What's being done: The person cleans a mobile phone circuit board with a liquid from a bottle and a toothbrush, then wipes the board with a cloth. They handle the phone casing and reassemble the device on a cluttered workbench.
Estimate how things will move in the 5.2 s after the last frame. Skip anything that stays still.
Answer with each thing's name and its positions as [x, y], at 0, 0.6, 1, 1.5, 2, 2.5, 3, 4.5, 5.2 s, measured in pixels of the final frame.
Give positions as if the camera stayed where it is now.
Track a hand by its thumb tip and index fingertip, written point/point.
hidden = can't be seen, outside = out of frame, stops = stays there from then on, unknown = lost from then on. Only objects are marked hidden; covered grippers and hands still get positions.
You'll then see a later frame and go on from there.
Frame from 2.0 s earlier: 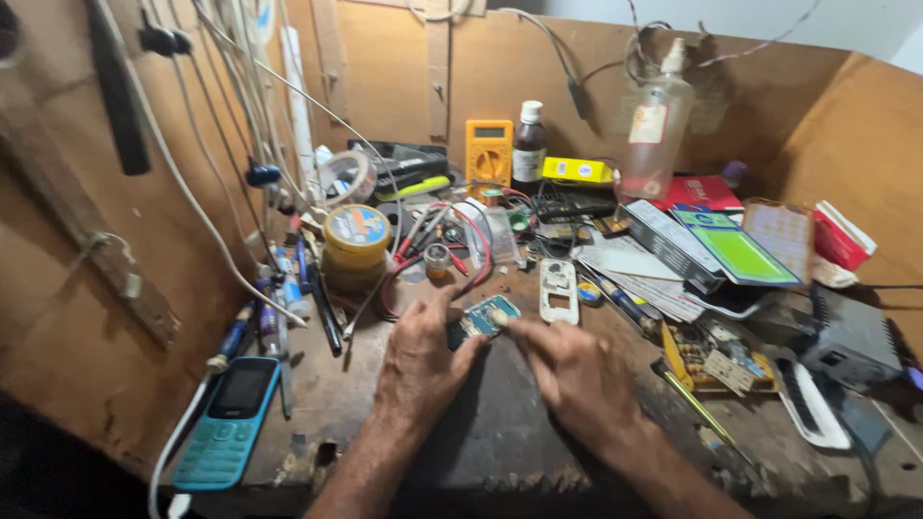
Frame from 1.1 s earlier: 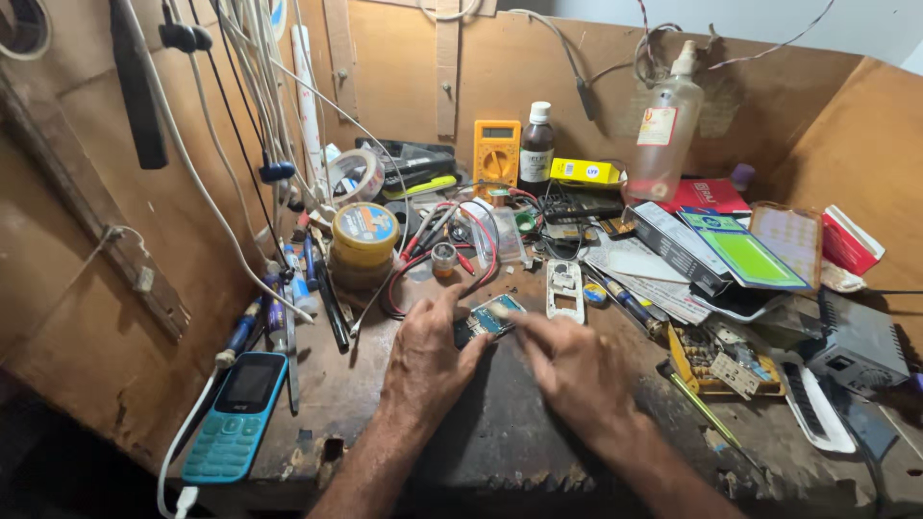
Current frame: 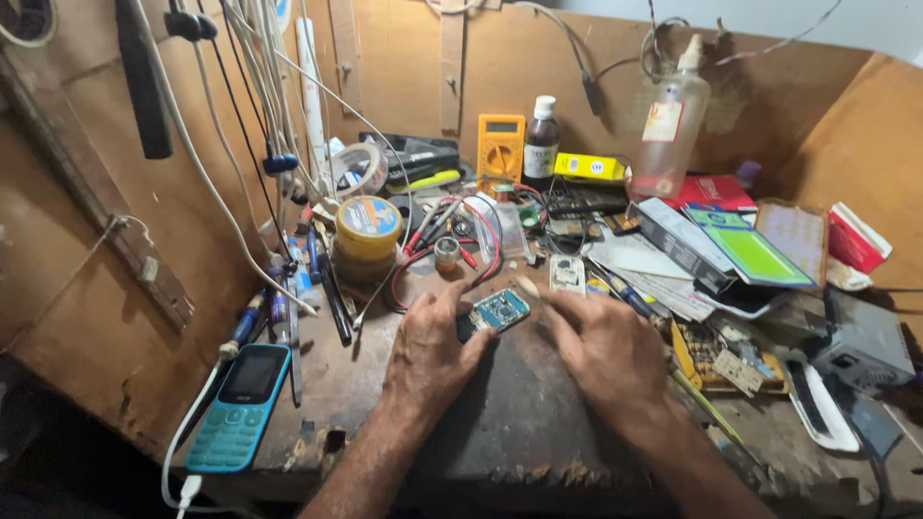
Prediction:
green and white toothbrush: [552, 308] [539, 314] [570, 318] [524, 333] [525, 316] [513, 324] [539, 326] [520, 332] [519, 334]
left hand: [489, 333]/[466, 282] [488, 333]/[466, 287] [490, 333]/[470, 281] [488, 333]/[470, 284] [486, 331]/[467, 284] [486, 333]/[463, 281] [486, 334]/[459, 283] [477, 341]/[441, 269] [483, 342]/[445, 269]
right hand: [542, 318]/[541, 297] [530, 308]/[526, 289] [556, 326]/[550, 308] [519, 338]/[509, 319] [523, 330]/[503, 300] [504, 328]/[494, 308] [532, 336]/[514, 314] [502, 338]/[489, 318] [506, 338]/[493, 317]

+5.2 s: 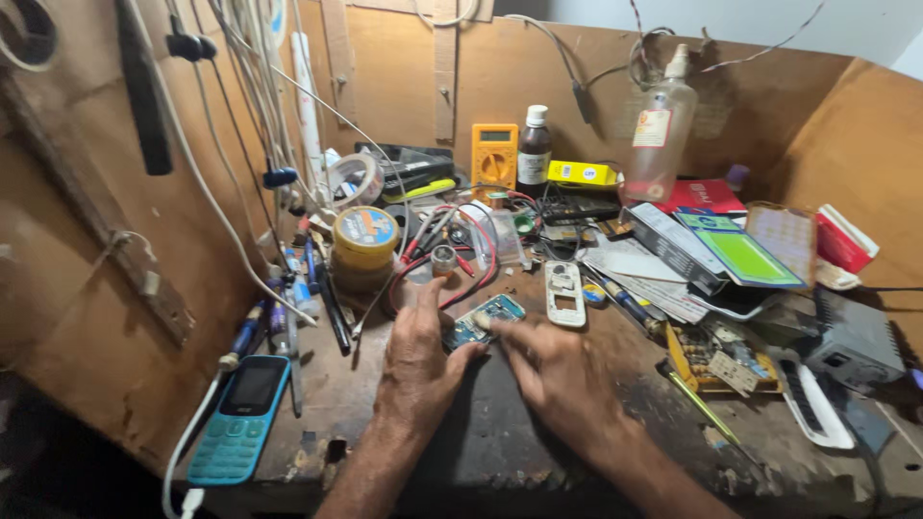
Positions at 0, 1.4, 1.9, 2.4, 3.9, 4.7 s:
green and white toothbrush: [515, 340] [521, 331] [534, 323] [553, 313] [534, 309] [518, 342]
left hand: [479, 348]/[441, 276] [488, 335]/[478, 291] [488, 339]/[473, 317] stops
right hand: [503, 344]/[489, 324] [511, 334]/[503, 315] [520, 320]/[516, 306] [543, 321]/[538, 303] [518, 315]/[513, 297] [510, 343]/[497, 321]

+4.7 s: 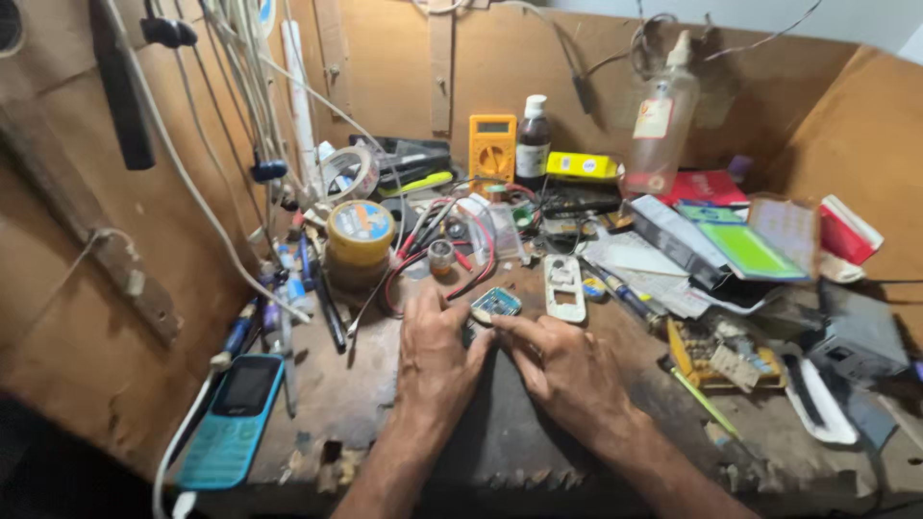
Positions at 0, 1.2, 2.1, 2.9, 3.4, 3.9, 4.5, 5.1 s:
green and white toothbrush: [516, 337] [526, 340] [521, 341] [539, 318] [513, 322] [509, 318] [550, 319] [549, 298]
right hand: [509, 339]/[495, 316] [515, 333]/[507, 312] [511, 337]/[500, 313] [526, 322]/[517, 303] [502, 321]/[492, 302] [498, 315]/[488, 299] [534, 325]/[525, 302] [539, 313]/[538, 299]

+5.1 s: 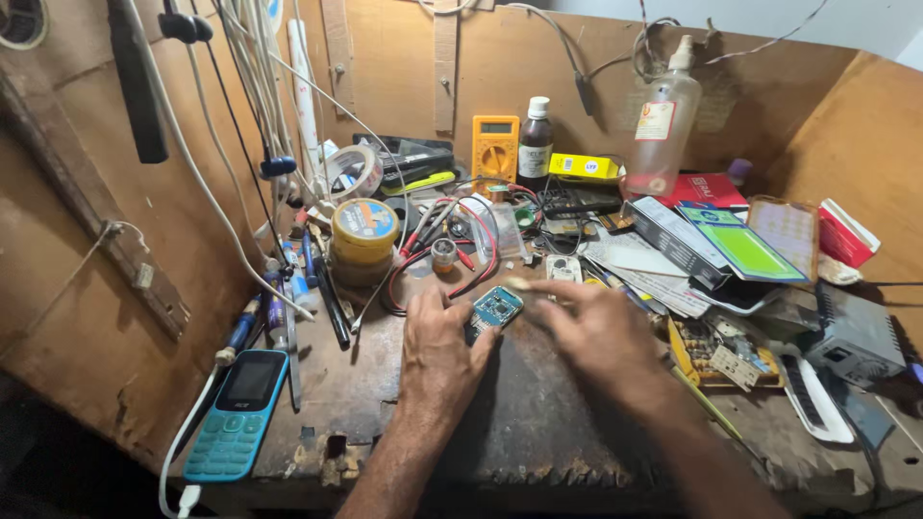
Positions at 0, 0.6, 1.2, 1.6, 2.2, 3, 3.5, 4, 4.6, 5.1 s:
green and white toothbrush: [554, 298] [542, 322] [544, 318] [534, 324] [545, 310] [532, 316] [567, 327] [537, 334] [532, 332] [562, 318]
right hand: [543, 313]/[543, 299] [528, 320]/[522, 300] [530, 326]/[519, 305] [524, 333]/[513, 314] [530, 320]/[524, 304] [520, 327]/[510, 305] [550, 328]/[543, 312] [527, 339]/[512, 318] [520, 339]/[506, 318] [540, 329]/[535, 312]

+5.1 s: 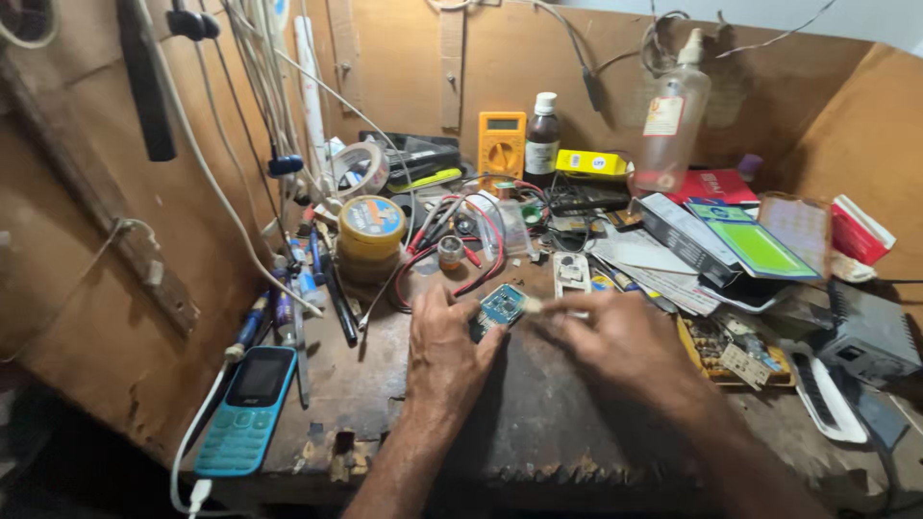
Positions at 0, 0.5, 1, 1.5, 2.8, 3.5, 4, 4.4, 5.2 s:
green and white toothbrush: [567, 314] [540, 320] [549, 316] [553, 299] [543, 321] [521, 324] [553, 304] [567, 299] [525, 323]
right hand: [544, 325]/[539, 309] [526, 323]/[513, 301] [537, 324]/[522, 301] [536, 304]/[530, 284] [530, 327]/[518, 308] [514, 325]/[500, 303] [531, 306]/[524, 287] [555, 311]/[550, 298] [516, 328]/[507, 311]

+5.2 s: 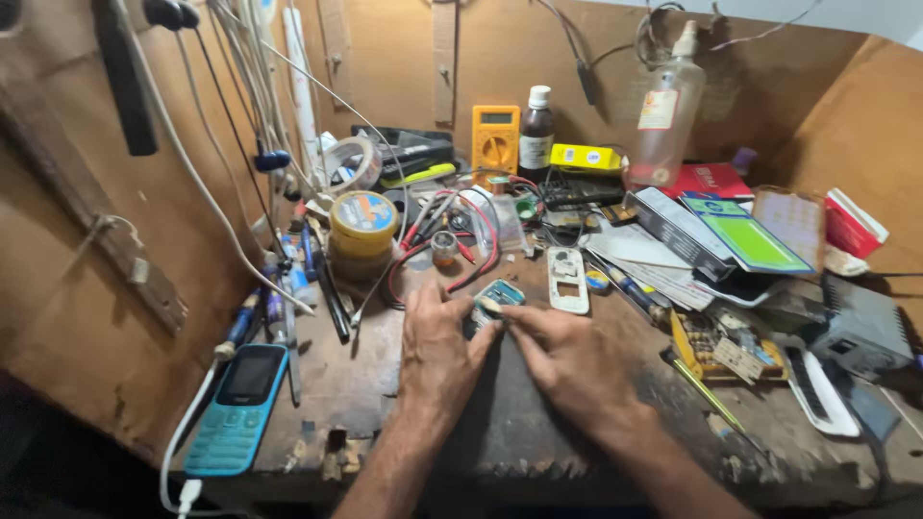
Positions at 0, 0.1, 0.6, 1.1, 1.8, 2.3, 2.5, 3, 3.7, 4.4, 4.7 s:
phone body with blue circuit board: [493, 306] [490, 312] [490, 311] [491, 313] [493, 312] [488, 316] [492, 313] [494, 315] [473, 289] [488, 306] [485, 309]
green and white toothbrush: [525, 326] [536, 321] [533, 328] [533, 335] [519, 330] [516, 321] [562, 336] [624, 329] [621, 335] [618, 336] [614, 342]
left hand: [495, 327]/[474, 304] [492, 328]/[470, 312] [492, 331]/[470, 309] [494, 334]/[473, 313] [494, 331]/[474, 305] [493, 337]/[477, 310] [492, 335]/[470, 308] [496, 337]/[468, 315] [482, 284]/[477, 277] [492, 293]/[487, 287] [484, 288]/[489, 287]
right hand: [516, 331]/[507, 314] [519, 319]/[512, 301] [524, 338]/[515, 317] [521, 328]/[511, 304] [513, 330]/[501, 310] [510, 318]/[499, 300] [560, 347]/[553, 333] [615, 325]/[623, 318] [609, 332]/[625, 315] [598, 324]/[611, 306] [582, 322]/[591, 303]

